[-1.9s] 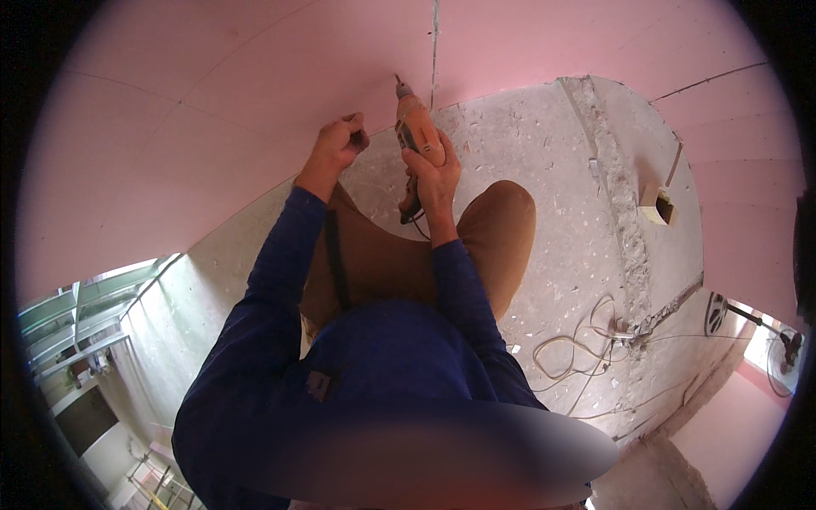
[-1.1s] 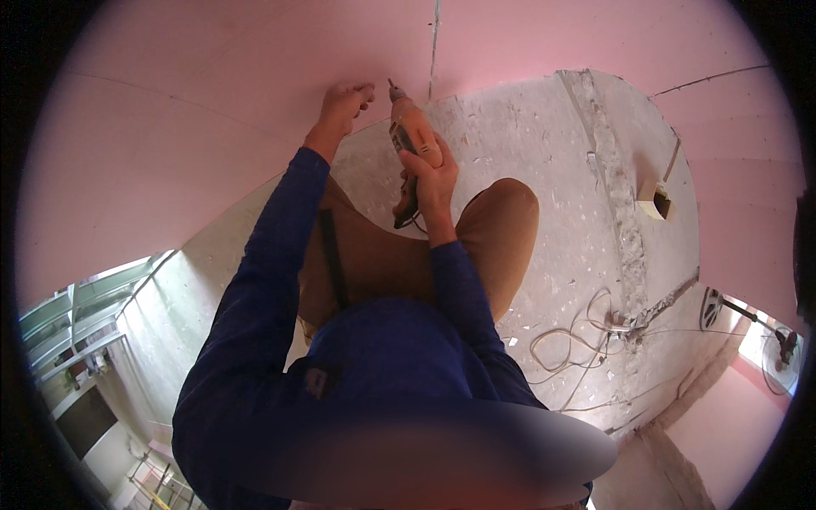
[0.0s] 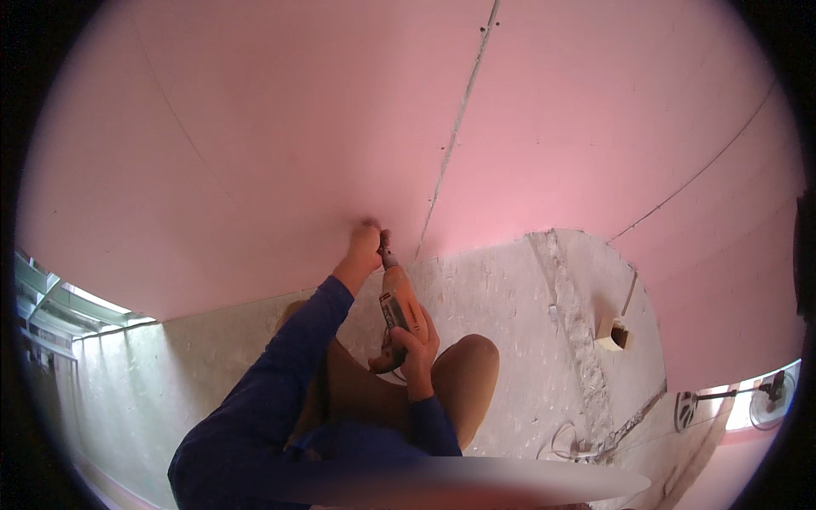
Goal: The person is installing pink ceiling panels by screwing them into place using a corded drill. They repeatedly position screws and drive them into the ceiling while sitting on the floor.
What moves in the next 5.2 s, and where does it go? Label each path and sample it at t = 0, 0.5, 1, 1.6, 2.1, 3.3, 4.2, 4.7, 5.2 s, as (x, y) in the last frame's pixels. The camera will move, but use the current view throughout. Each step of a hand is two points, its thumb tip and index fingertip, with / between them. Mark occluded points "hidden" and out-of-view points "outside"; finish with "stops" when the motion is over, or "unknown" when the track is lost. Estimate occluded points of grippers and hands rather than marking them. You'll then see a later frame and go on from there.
orange corded drill: (400, 306) (399, 304) (401, 298) (398, 302) (393, 302) (377, 281) stops
black drywall screw: hidden hidden hidden hidden (361, 197) (341, 170) stops
left hand: (377, 221)/(377, 220) (382, 222)/(383, 221) (386, 220)/(386, 221) (385, 223)/(387, 227) (364, 201)/(374, 209) (323, 188)/(327, 190) (300, 198)/(296, 203) stops
right hand: (397, 329)/(410, 304) (400, 328)/(413, 304) (396, 322)/(413, 300) (392, 326)/(411, 304) (383, 336)/(413, 301) (361, 316)/(397, 276) stops

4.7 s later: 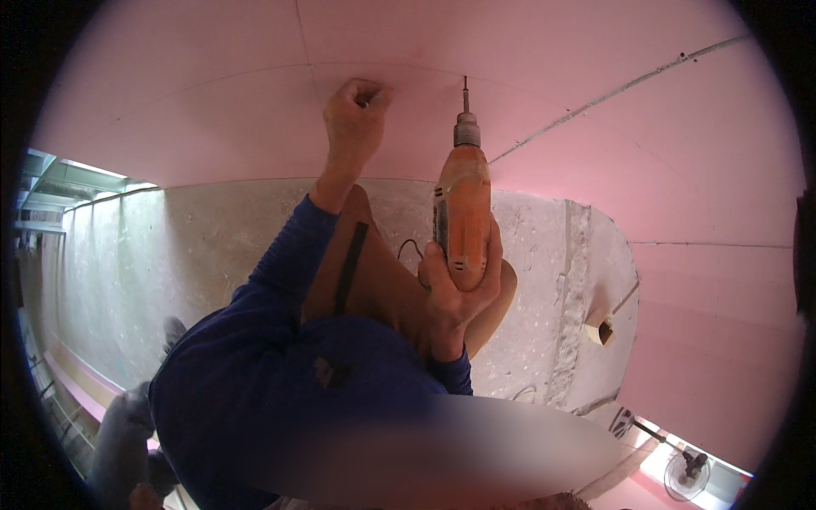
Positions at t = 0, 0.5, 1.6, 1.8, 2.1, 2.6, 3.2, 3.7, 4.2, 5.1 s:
orange corded drill: (464, 213) (464, 212) (461, 204) (461, 202) (460, 196) (462, 191) (465, 190) (471, 191) (452, 197) (468, 194)
left hand: (389, 90)/(380, 92) (390, 93)/(381, 94) (388, 99)/(383, 98) (388, 98)/(383, 97) (389, 96)/(383, 95) (390, 93)/(382, 91) (390, 92)/(382, 92) (388, 90)/(379, 89) (380, 91)/(374, 89) (322, 121)/(323, 115)
right hand: (435, 248)/(484, 215) (432, 248)/(489, 214) (435, 244)/(492, 207) (432, 238)/(491, 203) (438, 230)/(490, 194) (439, 225)/(491, 190) (443, 223)/(493, 187) (450, 223)/(495, 195) (432, 228)/(477, 200) (460, 226)/(490, 193)

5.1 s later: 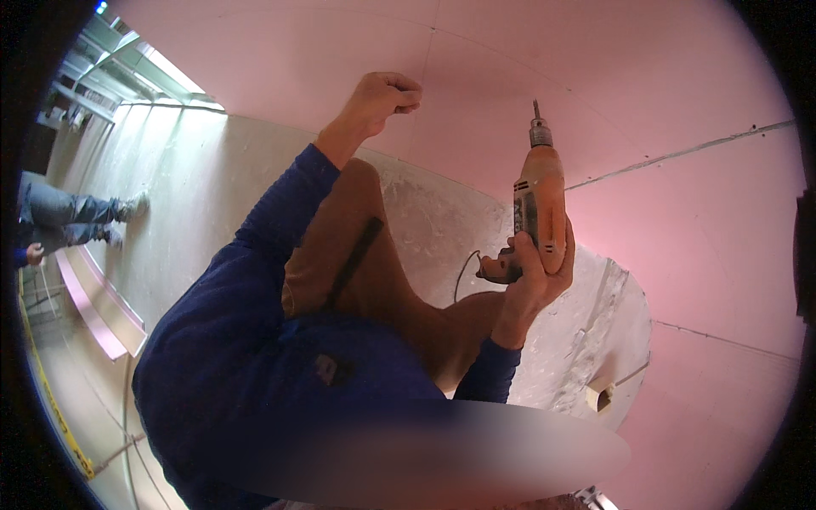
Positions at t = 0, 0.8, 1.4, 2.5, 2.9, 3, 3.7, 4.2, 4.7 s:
orange corded drill: (541, 207) (482, 209) (437, 213) (413, 216) (406, 205) (403, 205) stops
black drywall screw: hidden hidden (427, 133) (420, 123) (425, 111) stops
left hand: (419, 95)/(421, 91) (428, 112)/(437, 121) (422, 121)/(429, 129) (429, 125)/(430, 135) (431, 113)/(434, 125) (431, 114)/(433, 126) (427, 114)/(436, 123) stops
right hand: (525, 234)/(560, 213) (466, 234)/(502, 214) (421, 235)/(461, 216) (393, 240)/(431, 223) (382, 225)/(426, 211) (379, 224)/(423, 212) (374, 221)/(418, 210) stops

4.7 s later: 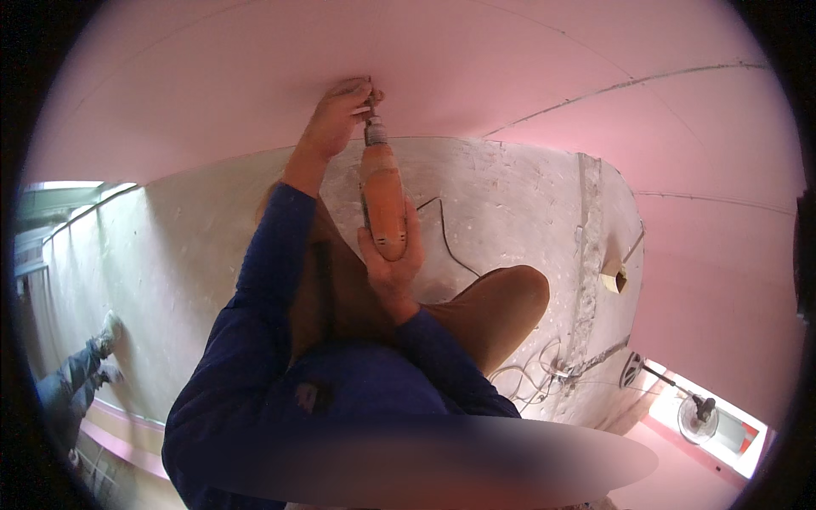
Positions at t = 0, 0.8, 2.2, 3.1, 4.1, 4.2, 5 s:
orange corded drill: (383, 199) (387, 200) (424, 205) (404, 194) (398, 201) (398, 202) (395, 193)
left hand: (365, 84)/(374, 89) (369, 84)/(379, 90) (372, 81)/(377, 92) (370, 77)/(378, 83) (376, 85)/(383, 92) (375, 85)/(383, 92) (350, 88)/(347, 102)
right hand: (364, 231)/(404, 198) (365, 231)/(408, 199) (420, 241)/(433, 202) (392, 232)/(418, 192) (379, 236)/(414, 201) (379, 237)/(413, 202) (375, 227)/(416, 191)

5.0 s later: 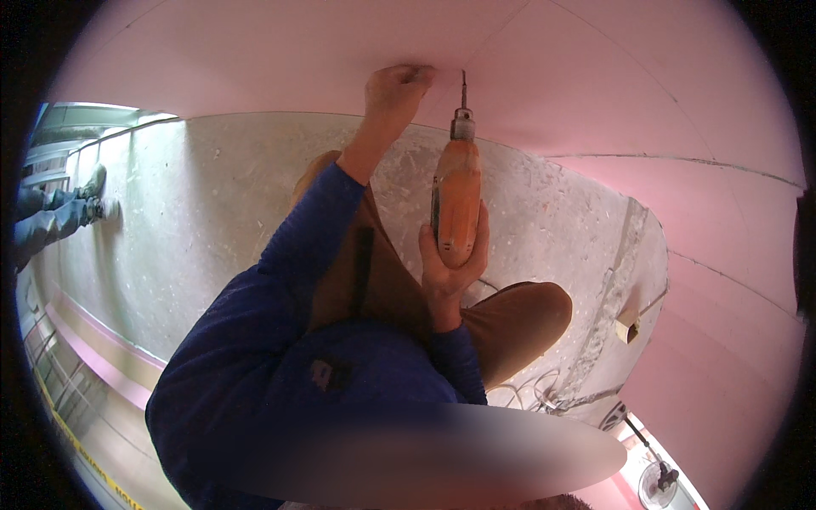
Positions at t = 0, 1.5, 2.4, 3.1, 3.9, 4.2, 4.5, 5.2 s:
orange corded drill: (456, 199) (451, 192) (451, 178) (445, 179) (448, 179) (472, 192) (534, 197) (523, 233)
left hand: (433, 74)/(426, 88) (426, 76)/(414, 93) (431, 71)/(417, 87) (431, 67)/(419, 78) (429, 66)/(417, 84) (436, 67)/(423, 78) (440, 67)/(416, 67) (393, 37)/(379, 36)
right hand: (427, 228)/(477, 202) (427, 225)/(478, 197) (433, 209)/(481, 182) (420, 202)/(473, 176) (421, 204)/(474, 178) (459, 222)/(496, 191) (530, 217)/(541, 192) (520, 233)/(521, 223)

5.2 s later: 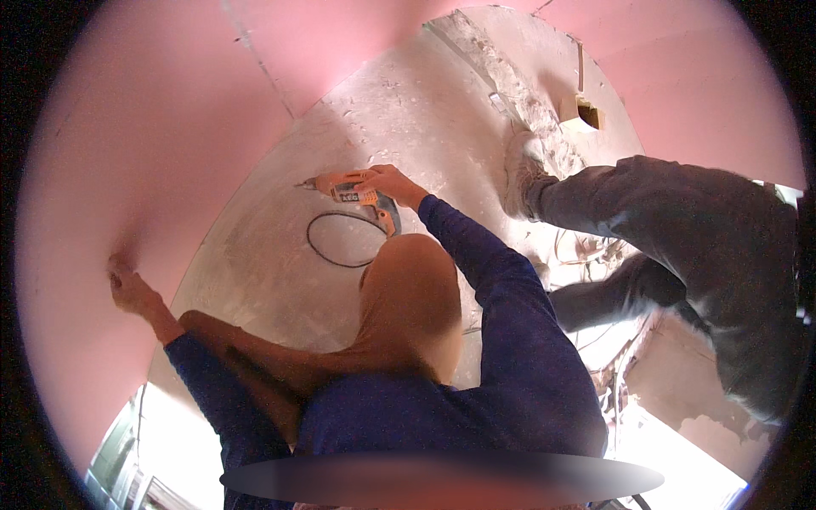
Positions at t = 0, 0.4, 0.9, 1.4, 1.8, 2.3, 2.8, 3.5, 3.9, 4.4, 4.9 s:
small cardboard screw box: (583, 116) (583, 116) (583, 116) (583, 116) (582, 116) (567, 98) (437, 174) (432, 198) stops
left hand: (112, 259)/(117, 256) (107, 279)/(110, 278) (101, 284)/(108, 282) (98, 283)/(109, 280) (100, 289)/(109, 287) (101, 292)/(111, 289) (102, 282)/(108, 279) (172, 248)/(172, 249) (218, 203)/(219, 212) (242, 198)/(245, 206) (248, 202)/(253, 208)
right hand: (358, 190)/(356, 177) (456, 98)/(471, 91) (433, 147)/(436, 135) (482, 129)/(489, 123) (551, 109)/(567, 99) (556, 107)/(556, 109) (449, 202)/(445, 200) (435, 190)/(440, 171) (435, 189)/(440, 178) (430, 195)/(436, 185) (422, 203)/(432, 200)

